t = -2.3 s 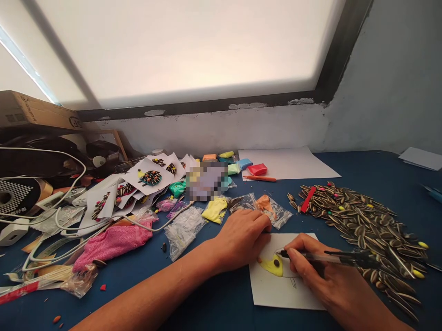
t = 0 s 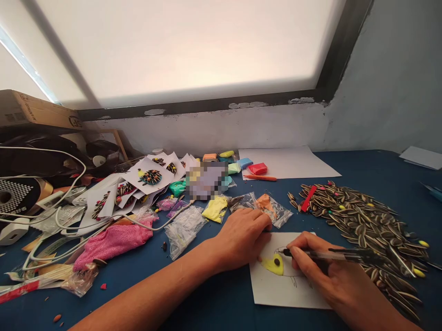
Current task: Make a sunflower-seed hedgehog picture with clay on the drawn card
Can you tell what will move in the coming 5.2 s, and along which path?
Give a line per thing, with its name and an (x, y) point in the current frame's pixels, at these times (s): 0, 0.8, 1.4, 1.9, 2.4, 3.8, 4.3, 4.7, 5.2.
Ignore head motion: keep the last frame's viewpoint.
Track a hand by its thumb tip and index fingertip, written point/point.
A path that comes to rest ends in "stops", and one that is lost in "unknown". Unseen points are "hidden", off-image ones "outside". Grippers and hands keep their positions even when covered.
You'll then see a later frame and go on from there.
black and clear pen: (333, 255) (334, 253) (334, 255) (334, 255) (335, 252) (336, 251) stops
right hand: (291, 245)/(294, 266) (292, 243)/(297, 262) (290, 246)/(293, 265) (293, 247)/(296, 266) (295, 244)/(300, 265) (294, 243)/(297, 260) (296, 243)/(302, 262) stops

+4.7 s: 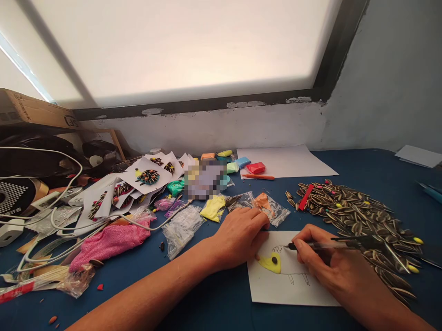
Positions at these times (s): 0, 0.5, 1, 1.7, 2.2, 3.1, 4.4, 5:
black and clear pen: (335, 245) (334, 245) (339, 236) (345, 252) (346, 250) (341, 250) (345, 250) (346, 250)
right hand: (294, 240)/(298, 256) (295, 241)/(299, 258) (298, 231)/(303, 251) (301, 242)/(303, 261) (303, 241)/(305, 257) (299, 241)/(302, 259) (302, 243)/(305, 259) (304, 243)/(307, 261)

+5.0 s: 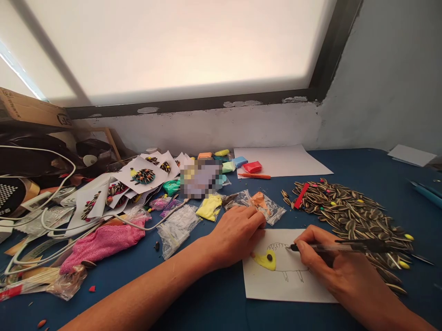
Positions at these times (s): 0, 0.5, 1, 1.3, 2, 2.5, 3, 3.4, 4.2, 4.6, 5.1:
black and clear pen: (340, 247) (341, 245) (342, 244) (344, 242) (353, 250) (350, 249) (351, 250) (356, 260) (335, 257) (337, 259) (338, 256)
right hand: (298, 240)/(302, 258) (301, 240)/(306, 258) (303, 241)/(306, 257) (307, 239)/(311, 256) (307, 242)/(309, 257) (304, 242)/(306, 257) (307, 244)/(310, 261) (302, 245)/(304, 259) (292, 246)/(293, 261) stops

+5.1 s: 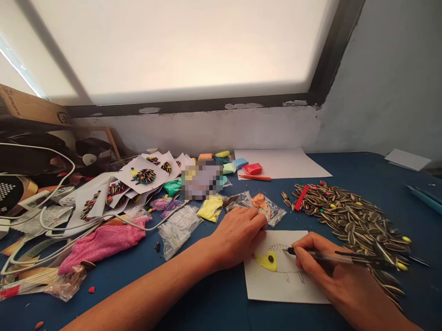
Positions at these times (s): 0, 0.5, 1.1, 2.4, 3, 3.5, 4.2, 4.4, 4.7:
black and clear pen: (338, 257) (340, 258) (341, 257) (346, 255) (352, 252) stops
right hand: (295, 247)/(296, 261) (295, 247)/(297, 262) (297, 245)/(299, 260) (301, 245)/(305, 264) (308, 245)/(312, 262) (305, 245)/(308, 263) (311, 244)/(314, 261) stops

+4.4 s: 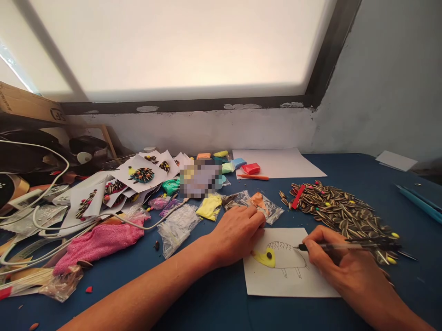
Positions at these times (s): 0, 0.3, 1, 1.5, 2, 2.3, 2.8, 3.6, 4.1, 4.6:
black and clear pen: (347, 246) (347, 246) (347, 246) (346, 248) (347, 248) (349, 246) (348, 246) (332, 257) stops
right hand: (306, 240)/(309, 256) (306, 242)/(310, 257) (307, 242)/(310, 257) (305, 243)/(309, 260) (306, 243)/(312, 260) (310, 241)/(316, 260) (309, 241)/(315, 261) (290, 248)/(288, 261) (288, 250)/(286, 259) (290, 250)/(291, 265)

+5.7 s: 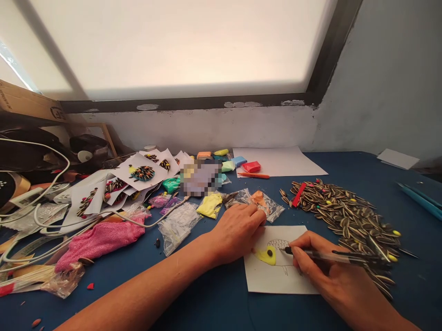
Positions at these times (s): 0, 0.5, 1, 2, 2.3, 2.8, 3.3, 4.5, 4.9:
black and clear pen: (335, 256) (340, 253) (338, 253) (342, 251) (342, 252) (344, 250) (344, 249) (351, 245) (358, 249)
right hand: (291, 245)/(292, 259) (296, 244)/(298, 260) (294, 245)/(296, 258) (297, 243)/(300, 258) (300, 244)/(303, 262) (299, 242)/(303, 259) (303, 243)/(307, 261) (308, 241)/(314, 259) (312, 242)/(316, 259)

